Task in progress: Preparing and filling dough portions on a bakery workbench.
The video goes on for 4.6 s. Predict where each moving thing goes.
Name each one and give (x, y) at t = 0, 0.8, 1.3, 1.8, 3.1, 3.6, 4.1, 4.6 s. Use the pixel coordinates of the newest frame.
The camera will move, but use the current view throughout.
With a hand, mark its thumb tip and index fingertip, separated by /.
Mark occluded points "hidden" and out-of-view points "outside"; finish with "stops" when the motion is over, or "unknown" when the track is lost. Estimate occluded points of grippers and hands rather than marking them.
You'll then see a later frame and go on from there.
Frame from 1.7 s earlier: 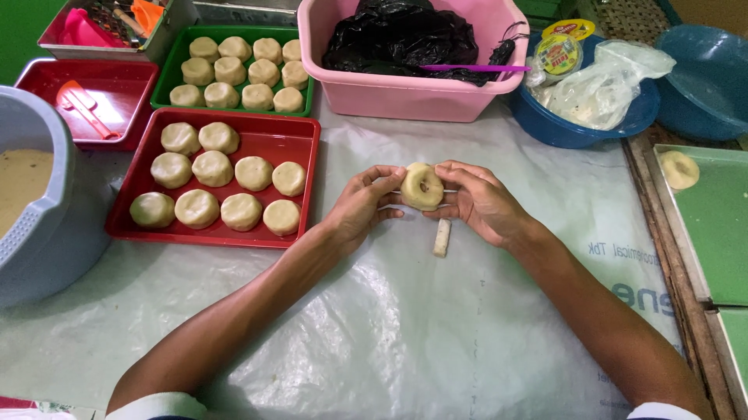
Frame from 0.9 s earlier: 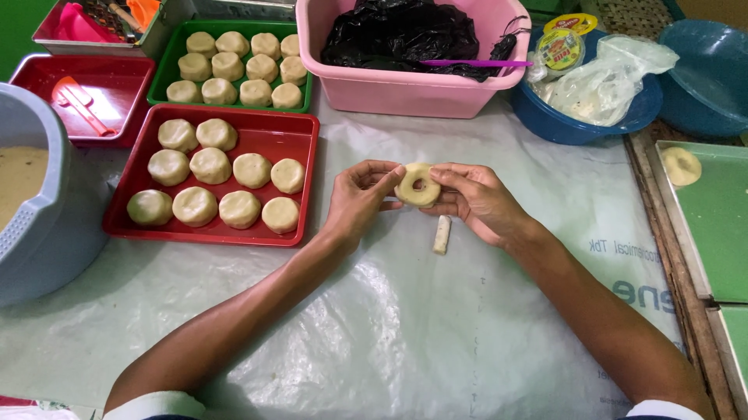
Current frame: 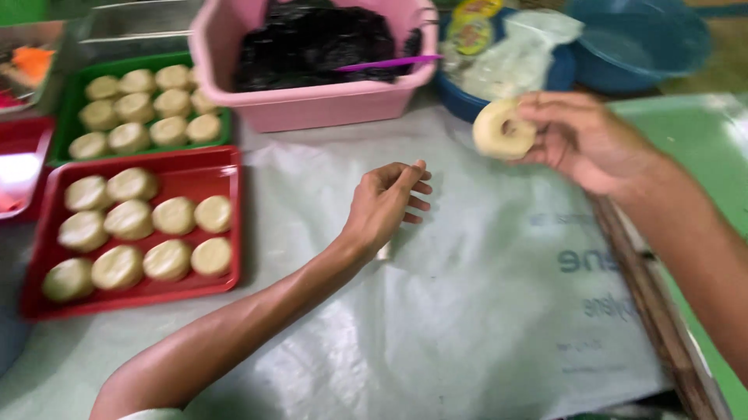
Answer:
ring-shaped dough piece: (504, 129) (653, 136) (652, 135) (650, 136) (651, 134) (659, 121) hidden hidden
left hand: (419, 164)/(429, 184) (555, 227)/(549, 241) (552, 231)/(545, 244) (550, 232)/(545, 242) (536, 245)/(529, 254) (521, 247)/(514, 255) (415, 276)/(417, 277) (295, 256)/(293, 241)
right hand: (530, 112)/(511, 111) (671, 121)/(655, 126) (663, 125)/(662, 126) (675, 142)/(669, 127) (679, 151)/(671, 140) (723, 116)/(724, 101) (578, 128)/(576, 119) (263, 229)/(257, 224)

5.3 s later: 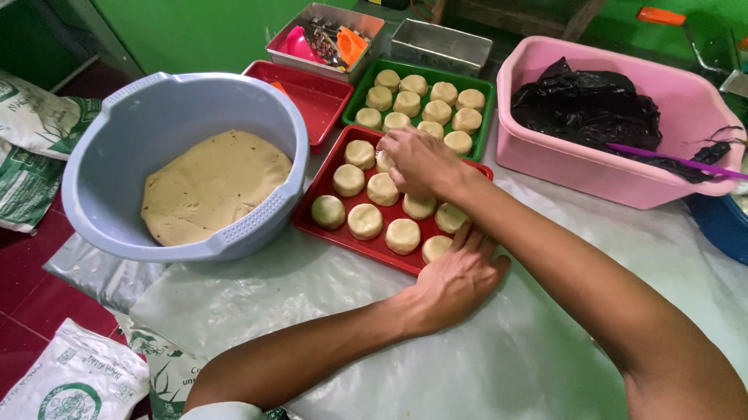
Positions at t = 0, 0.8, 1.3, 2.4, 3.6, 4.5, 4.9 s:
round dough portion: (387, 160) hidden hidden (421, 164) (613, 265) (607, 274) (606, 277)
left hand: (486, 266)/(495, 269) (490, 273)/(485, 287) (482, 276)/(497, 262) (482, 273)/(503, 260) (636, 260)/(621, 268) (636, 291)/(602, 240) (641, 295)/(597, 236)
right hand: (394, 166)/(390, 152) (380, 165)/(388, 161) (383, 166)/(391, 166) (422, 176)/(426, 158) (585, 283)/(606, 221) (582, 283)/(600, 248) (580, 288)/(597, 261)

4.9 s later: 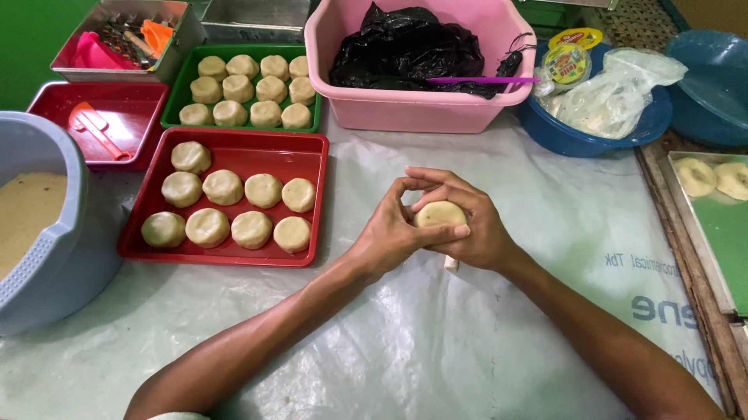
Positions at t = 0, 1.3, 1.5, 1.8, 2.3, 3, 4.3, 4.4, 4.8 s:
round dough portion: (441, 219) (402, 197) (404, 204) (418, 222) (426, 224) (421, 216) stops
small white stick: (451, 262) (451, 262) (451, 262) (459, 244) (462, 209) (425, 202) (419, 209) stops
left hand: (457, 230)/(428, 182) (429, 195)/(414, 179) (436, 226)/(417, 195) (423, 243)/(429, 187) (431, 244)/(449, 175) (425, 239)/(418, 204) (430, 237)/(412, 202) stops
right hand: (408, 240)/(412, 210) (440, 223)/(456, 209) (429, 239)/(464, 239) (443, 242)/(464, 223) (461, 208)/(465, 174) (427, 206)/(426, 186) (423, 210)/(416, 201) stops

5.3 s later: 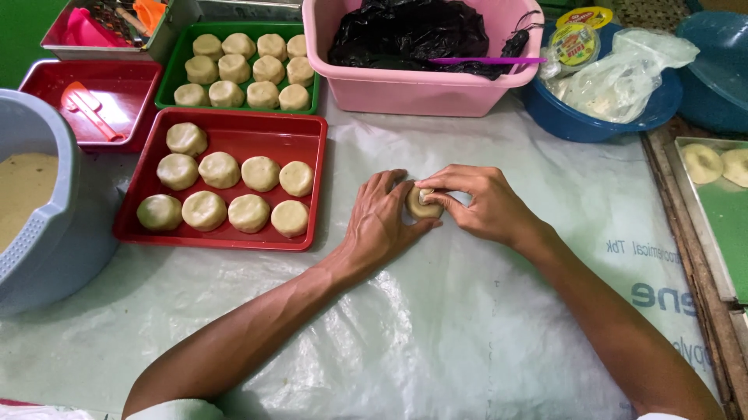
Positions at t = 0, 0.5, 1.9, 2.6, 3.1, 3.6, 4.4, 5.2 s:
left hand: (433, 224)/(415, 187) (434, 227)/(414, 189) (432, 227)/(414, 189) (433, 226)/(413, 186) (432, 226)/(412, 183) (432, 226)/(411, 174) stops

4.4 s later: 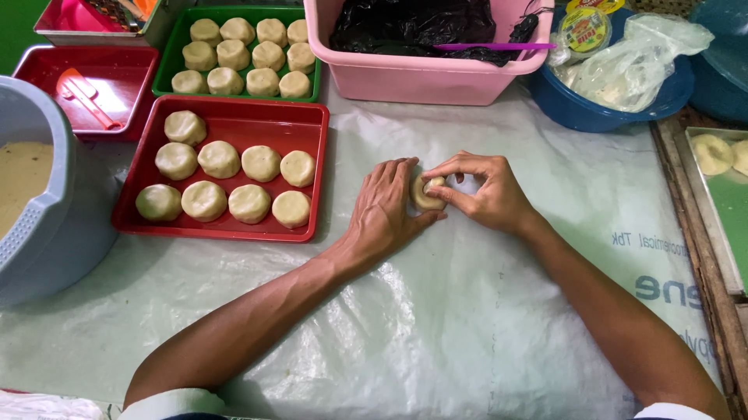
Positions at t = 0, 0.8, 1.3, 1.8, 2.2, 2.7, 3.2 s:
small white stick: (435, 184) (433, 182) (437, 181) (470, 158) (463, 168) (471, 168) (472, 178)
left hand: (439, 216)/(417, 161) (440, 215)/(416, 159) (439, 216)/(415, 161) (446, 215)/(430, 193) (441, 215)/(429, 193) (457, 232)/(443, 171) (463, 246)/(448, 174)
right hand: (432, 191)/(430, 179) (427, 190)/(423, 177) (424, 186)/(439, 174) (472, 135)/(484, 142) (455, 150)/(466, 144) (465, 140)/(475, 149) (462, 146)/(473, 160)

